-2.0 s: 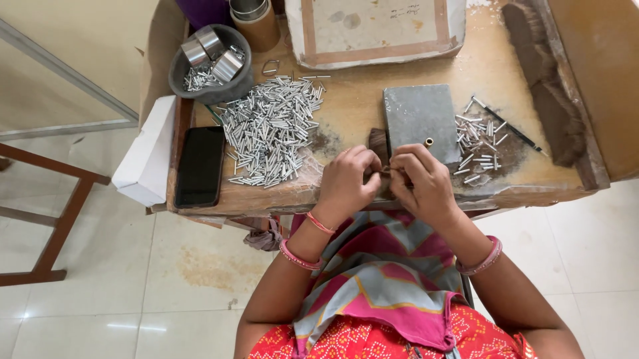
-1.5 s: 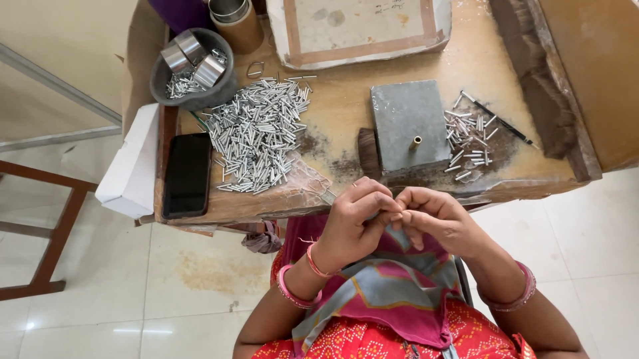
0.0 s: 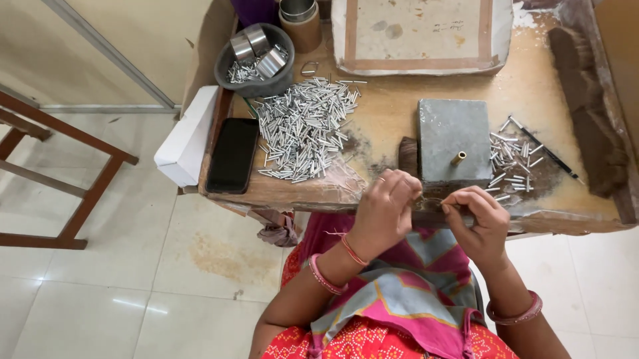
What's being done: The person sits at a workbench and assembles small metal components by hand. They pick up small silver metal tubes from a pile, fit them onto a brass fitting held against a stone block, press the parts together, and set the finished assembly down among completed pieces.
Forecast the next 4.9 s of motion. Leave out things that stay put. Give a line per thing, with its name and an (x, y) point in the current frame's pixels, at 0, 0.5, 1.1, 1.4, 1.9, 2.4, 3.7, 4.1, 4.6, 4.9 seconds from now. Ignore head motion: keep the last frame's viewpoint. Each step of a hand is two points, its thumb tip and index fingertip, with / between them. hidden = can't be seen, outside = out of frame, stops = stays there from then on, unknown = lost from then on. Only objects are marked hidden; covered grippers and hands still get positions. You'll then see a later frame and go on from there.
small silver metal tube: hidden (447, 208) (439, 224) (444, 215) (451, 226) (452, 225) (458, 234) (450, 209) hidden hidden
left hand: (408, 195)/(413, 186) (441, 210)/(445, 202) (438, 227)/(448, 221) (437, 226)/(450, 220) (446, 229)/(438, 225) (449, 230)/(442, 226) (453, 234)/(442, 236) (450, 212)/(439, 211) (414, 181)/(420, 141) (417, 136)/(414, 134)
right hand: (446, 204)/(450, 201) (463, 211)/(453, 209) (457, 231)/(446, 217) (462, 231)/(459, 222) (468, 231)/(464, 225) (459, 232)/(462, 218) (464, 236)/(470, 227) (457, 210)/(459, 202) (465, 157)/(469, 137) (465, 146)/(464, 129)

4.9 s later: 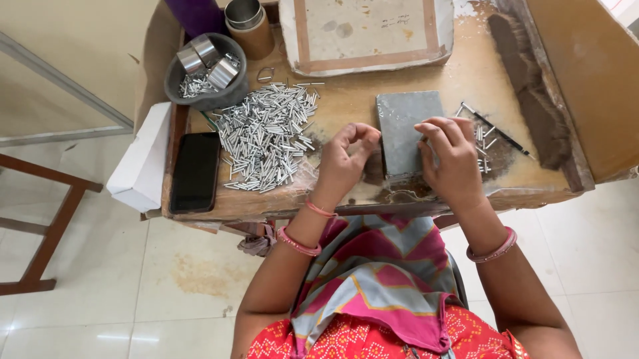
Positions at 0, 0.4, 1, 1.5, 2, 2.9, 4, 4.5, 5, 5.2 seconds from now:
small silver metal tube: hidden hidden hidden hidden hidden hidden (411, 199) (410, 222) (421, 222) (423, 223)
left hand: (376, 137)/(374, 135) (341, 124)/(361, 120) (367, 157)/(366, 149) (389, 201)/(394, 173) (399, 201)/(397, 203) (157, 255)/(172, 241) (409, 202)/(411, 195) (408, 222)/(414, 211) (417, 226)/(409, 222) (419, 227)/(411, 223)
right hand: (421, 142)/(417, 127) (376, 156)/(374, 148) (376, 154)/(374, 147) (408, 186)/(404, 187) (406, 211)/(408, 195) (419, 206)/(420, 202) (426, 199)/(417, 199) (424, 221)/(414, 211) (438, 226)/(435, 220) (438, 225)/(435, 219)

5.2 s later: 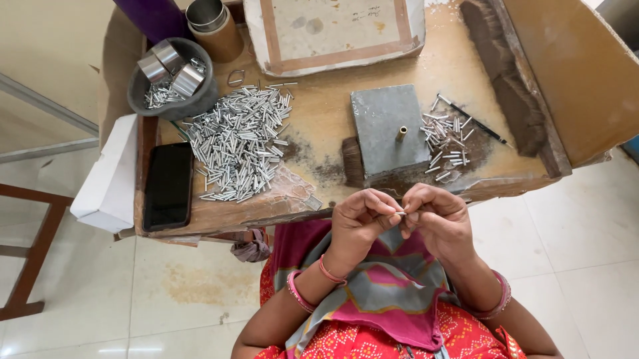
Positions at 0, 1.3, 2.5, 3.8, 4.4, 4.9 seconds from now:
left hand: (397, 218)/(389, 214) (399, 222)/(390, 220) (255, 167)/(241, 163) (309, 147)/(268, 124) (330, 142)/(346, 135) (353, 178)/(351, 167)
right hand: (417, 214)/(413, 209) (406, 219)/(410, 211) (430, 146)/(432, 135) (356, 183)/(352, 176) (360, 176)/(355, 165) (360, 176)/(360, 166)

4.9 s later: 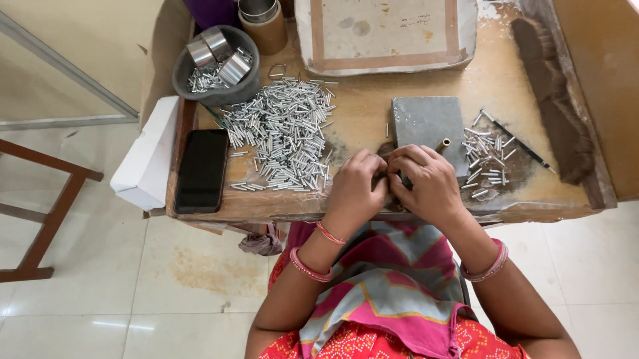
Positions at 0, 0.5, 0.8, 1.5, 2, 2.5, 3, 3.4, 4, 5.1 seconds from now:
small silver metal tube: (386, 130) (386, 130) (386, 130) (386, 130) (386, 130) hidden hidden hidden (432, 199) (443, 217)
left hand: (384, 179)/(383, 167) (382, 169)/(377, 153) (372, 165)/(370, 152) (413, 226)/(421, 213) (409, 212)/(405, 212) (379, 126)/(392, 121) (373, 127)/(376, 126) (372, 128)/(378, 127) (402, 196)/(412, 189) (417, 221)/(429, 214)
right hand: (392, 177)/(393, 168) (408, 209)/(406, 202) (408, 214)/(405, 203) (421, 216)/(415, 217) (415, 224)/(418, 208) (438, 190)/(436, 185) (437, 195)/(437, 190) (440, 193)/(439, 188) (427, 197)/(426, 194) (434, 222)/(429, 214)

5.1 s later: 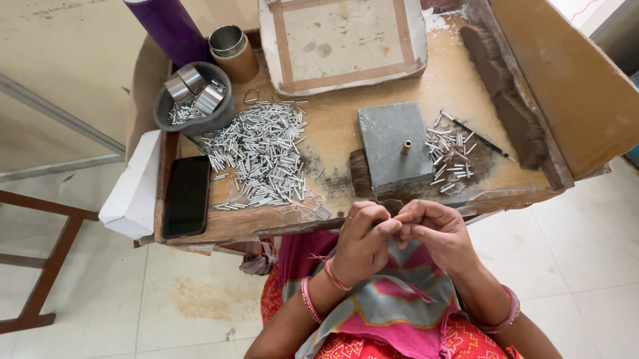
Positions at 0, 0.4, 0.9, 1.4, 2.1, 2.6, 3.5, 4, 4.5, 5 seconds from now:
left hand: (387, 229)/(395, 221) (392, 229)/(382, 225) (393, 229)/(384, 226) (393, 231)/(385, 228) (398, 230)/(391, 228) (399, 227)/(394, 232) (361, 164)/(358, 159) (338, 154)/(342, 153) (351, 183)/(350, 175) (338, 177)/(333, 168)
right hand: (409, 228)/(402, 221) (417, 225)/(411, 223) (410, 228)/(405, 223) (404, 233)/(403, 213) (414, 229)/(411, 222) (412, 228)/(413, 222) (414, 156)/(412, 152) (359, 183)/(355, 172) (361, 181)/(360, 174) (369, 219)/(367, 208)

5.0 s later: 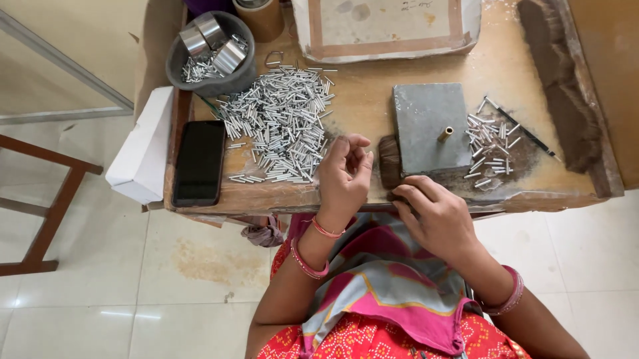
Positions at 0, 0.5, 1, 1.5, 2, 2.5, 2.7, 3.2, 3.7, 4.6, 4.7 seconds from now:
small tuft of brown bristles: hidden hidden (406, 220) (400, 211) (374, 196) (402, 213) hidden hidden hidden hidden hidden
left hand: (370, 155)/(366, 144) (375, 169)/(375, 165) (403, 221)/(408, 216) (390, 208)/(388, 206) (365, 195)/(361, 195) (395, 216)/(392, 214) (392, 198)/(393, 182) (379, 173)/(383, 148) (378, 166)/(374, 128) (399, 193)/(406, 186) (404, 198)/(412, 189)
right hand: (398, 204)/(398, 193) (399, 203)/(401, 196) (413, 225)/(408, 219) (409, 206)/(412, 202) (397, 197)/(394, 183) (406, 223)/(403, 211) (434, 196)/(435, 188) (443, 192)/(447, 186) (443, 190)/(446, 184) (423, 198)/(424, 194) (426, 199)/(422, 197)

